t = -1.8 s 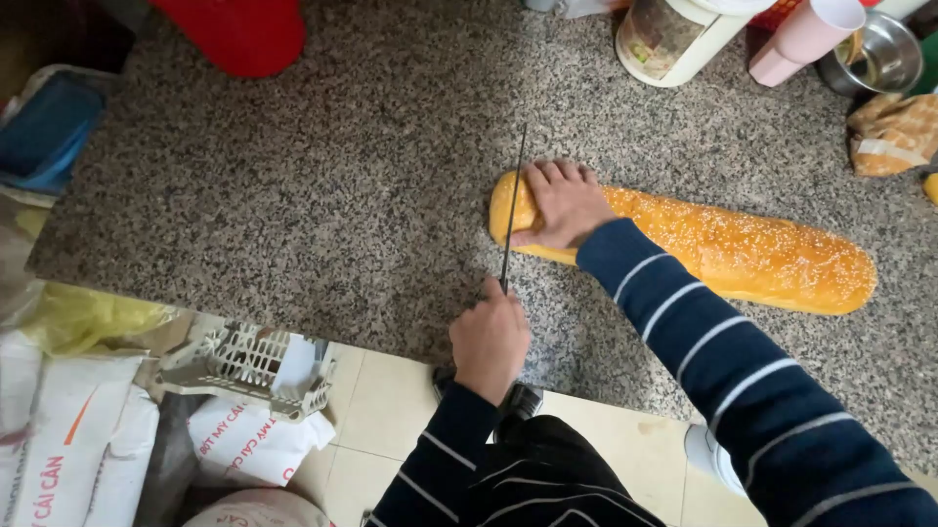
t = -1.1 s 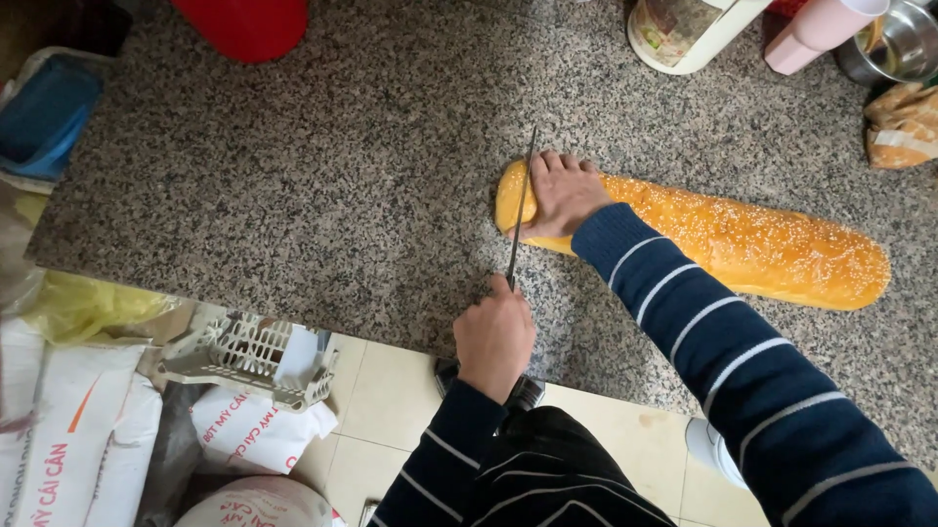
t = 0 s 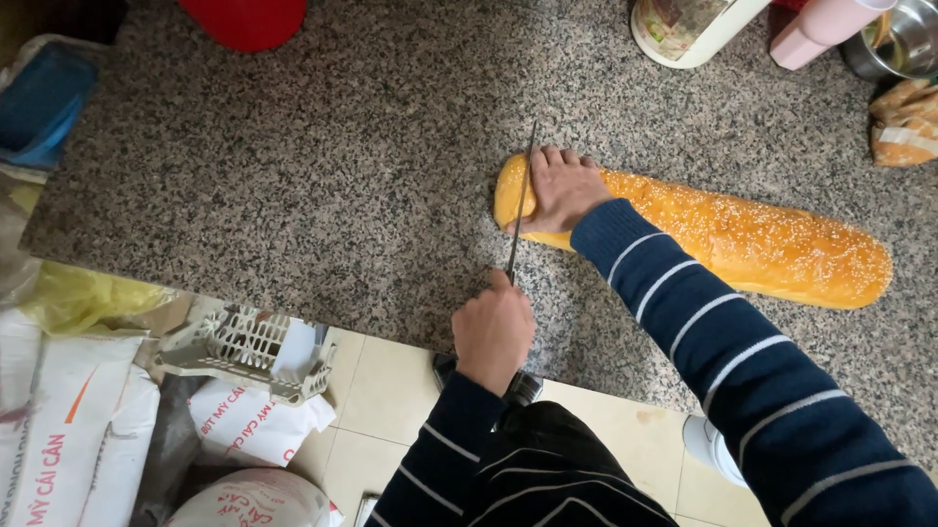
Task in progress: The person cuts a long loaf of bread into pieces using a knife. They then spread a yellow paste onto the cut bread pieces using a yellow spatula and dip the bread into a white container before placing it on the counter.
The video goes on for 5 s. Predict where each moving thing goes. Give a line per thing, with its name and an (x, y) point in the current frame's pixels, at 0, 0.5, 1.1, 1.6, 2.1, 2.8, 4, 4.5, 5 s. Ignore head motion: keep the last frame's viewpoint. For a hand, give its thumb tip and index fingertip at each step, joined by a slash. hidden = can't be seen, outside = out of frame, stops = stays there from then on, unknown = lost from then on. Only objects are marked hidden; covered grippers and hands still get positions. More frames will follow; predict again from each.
long bread knife with black handle: (519, 221) (519, 221) (515, 237) (514, 238) (512, 243) (508, 246) (507, 246) (501, 268) (499, 286)
left hand: (519, 295)/(498, 276) (516, 294)/(495, 276) (516, 310)/(491, 285) (519, 304)/(490, 280) (516, 291)/(491, 276) (518, 301)/(496, 288) (516, 281)/(492, 270) (508, 325)/(488, 319) (502, 348)/(484, 342)

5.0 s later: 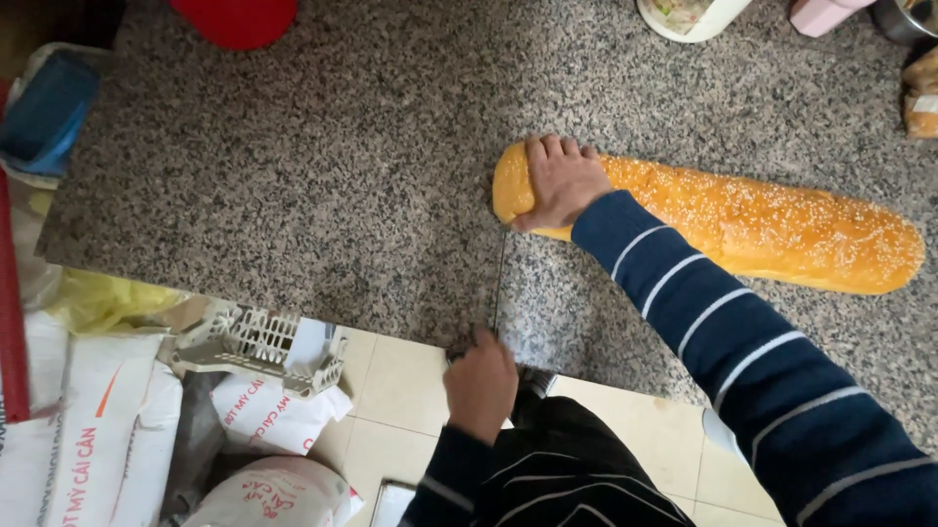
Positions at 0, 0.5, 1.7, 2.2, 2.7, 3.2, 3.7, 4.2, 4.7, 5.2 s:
long bread knife with black handle: (500, 281) (464, 360) (623, 268) (849, 340) (890, 316) outside outside outside outside outside
bread end slice: (507, 183) (505, 188) outside outside outside outside outside outside hidden hidden
left hand: (503, 344)/(486, 338) (462, 419)/(452, 415) (597, 359)/(595, 345) (825, 426)/(811, 405) (890, 387)/(863, 376) outside/(925, 364) outside/(932, 365) outside/(931, 365) outside/(932, 366) outside
right hand: (513, 230)/(527, 138) (504, 233)/(503, 134) outside outside outside outside (930, 294)/outside (924, 294)/(931, 245) stops

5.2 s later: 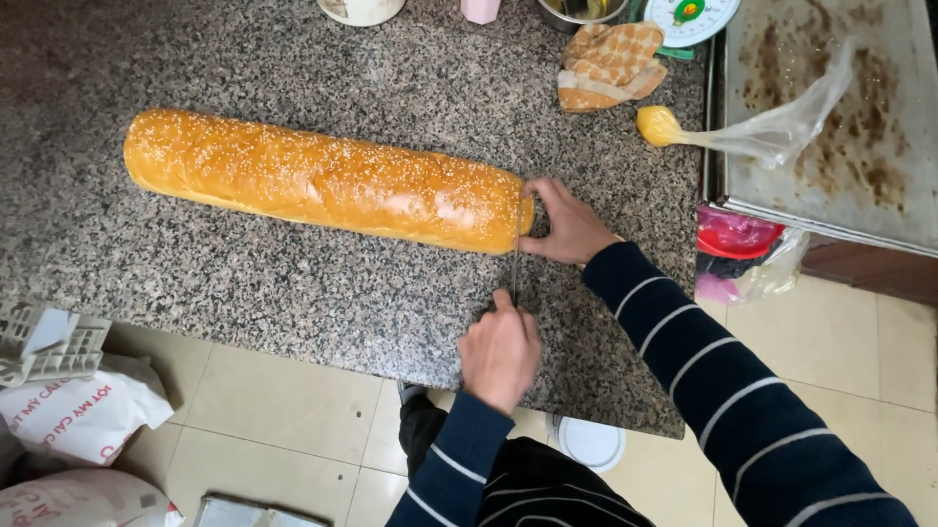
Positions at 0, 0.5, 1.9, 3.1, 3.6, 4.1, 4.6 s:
long bread knife with black handle: (516, 261) (516, 261) (512, 268) (512, 265) (512, 267) (509, 283) (512, 272)
left hand: (526, 316)/(511, 311) (529, 317)/(512, 312) (512, 329)/(508, 315) (524, 325)/(511, 319) (526, 322)/(509, 318) (508, 344)/(505, 334) (523, 323)/(508, 319)

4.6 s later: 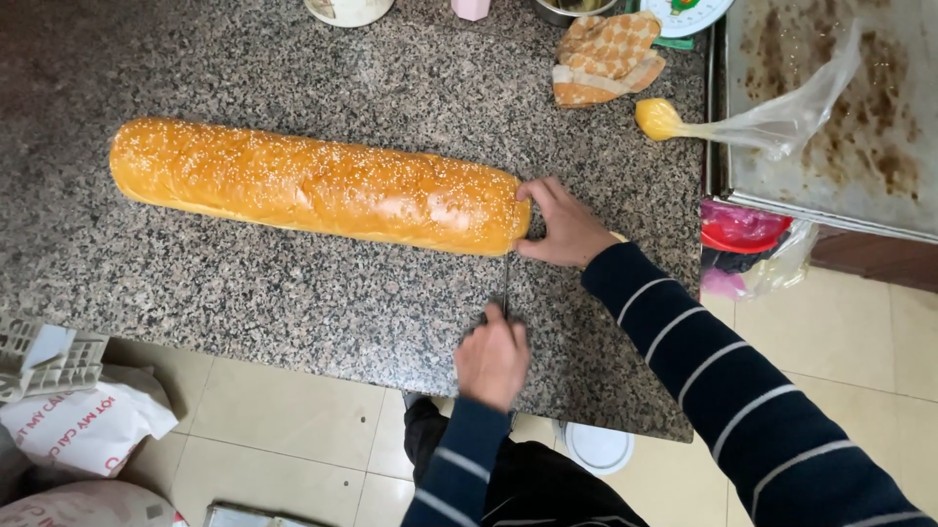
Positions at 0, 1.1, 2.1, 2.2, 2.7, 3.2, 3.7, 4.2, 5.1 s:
long bread knife with black handle: (509, 275) (502, 295) (497, 325) (497, 328) (492, 338) (486, 359) (485, 342) (464, 330) (424, 330)
bread end slice: (523, 217) (525, 216) (525, 216) (527, 216) (524, 214) (561, 193) (637, 229) (577, 265) (517, 237)
left hand: (521, 328)/(506, 324) (504, 355)/(501, 362) (499, 396)/(484, 396) (499, 396)/(486, 397) (490, 420)/(475, 412) (457, 440)/(444, 428) (447, 409)/(433, 384) (413, 363)/(402, 354) (319, 266)/(327, 245)
right hand: (515, 245)/(518, 202) (518, 247)/(521, 206) (509, 247)/(525, 207) (511, 248)/(525, 207) (517, 216)/(532, 210) (578, 187)/(596, 172) (661, 228)/(637, 212) (592, 255)/(581, 243) (542, 229)/(521, 219)

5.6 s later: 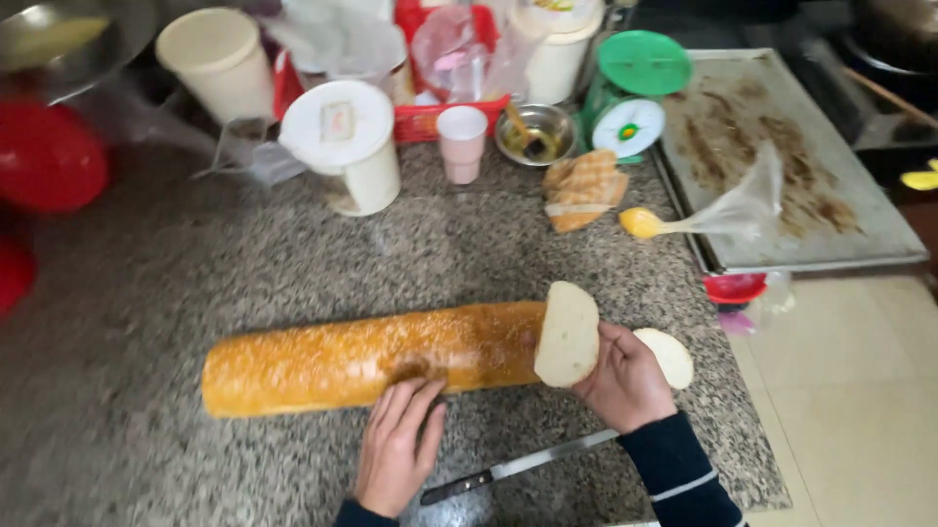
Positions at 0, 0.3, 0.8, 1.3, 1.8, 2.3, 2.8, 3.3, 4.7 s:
bread end slice: (567, 335) (536, 330) (488, 328) (429, 338) (235, 365) (47, 411) (88, 397) (67, 407) outside
red plastic tub: (12, 272) (12, 272) (12, 272) (12, 272) (12, 272) outside outside outside outside
left hand: (440, 409)/(443, 382) (369, 414)/(371, 386) (276, 249)/(287, 237) (203, 349)/(210, 332) outside outside outside outside outside
right hand: (602, 327)/(572, 311) (557, 314)/(514, 304) (514, 315)/(482, 301) (450, 320)/(419, 318) (246, 353)/(229, 341) (67, 400)/(44, 378) (91, 376)/(82, 369) (77, 380)/(56, 383) outside

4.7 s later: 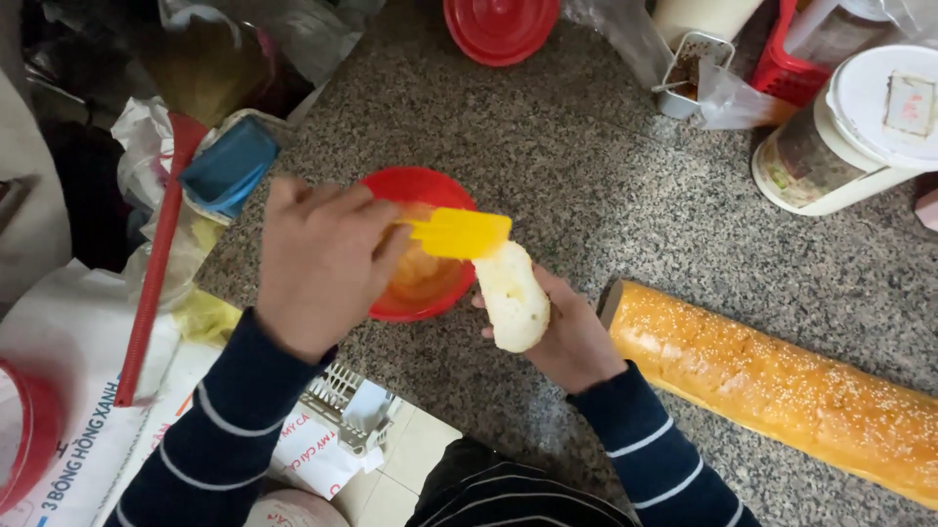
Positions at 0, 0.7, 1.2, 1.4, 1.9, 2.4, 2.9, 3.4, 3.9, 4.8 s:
bread end slice: (511, 296) (531, 315) (550, 297) (552, 286) (569, 277) (562, 278) (545, 309) (576, 284) (572, 299) (571, 305)
yellow spatula: (447, 233) (493, 242) (483, 233) (525, 270) (499, 284) (511, 299) (528, 280) (496, 308) (495, 260) (474, 234)
left hand: (411, 234)/(399, 226) (468, 235)/(441, 239) (434, 229)/(444, 217) (445, 268)/(476, 270) (448, 290)/(440, 274) (459, 289)/(455, 294) (491, 259)/(480, 241) (458, 297)/(449, 298) (457, 246)/(468, 230) (439, 235)/(439, 214)
right hand: (531, 265)/(488, 256) (564, 266)/(503, 268) (587, 263)/(530, 253) (588, 250)/(531, 240) (598, 252)/(543, 231) (595, 258)/(543, 234) (600, 258)/(516, 261) (612, 254)/(544, 239) (606, 263)/(547, 238) (610, 274)/(547, 261)

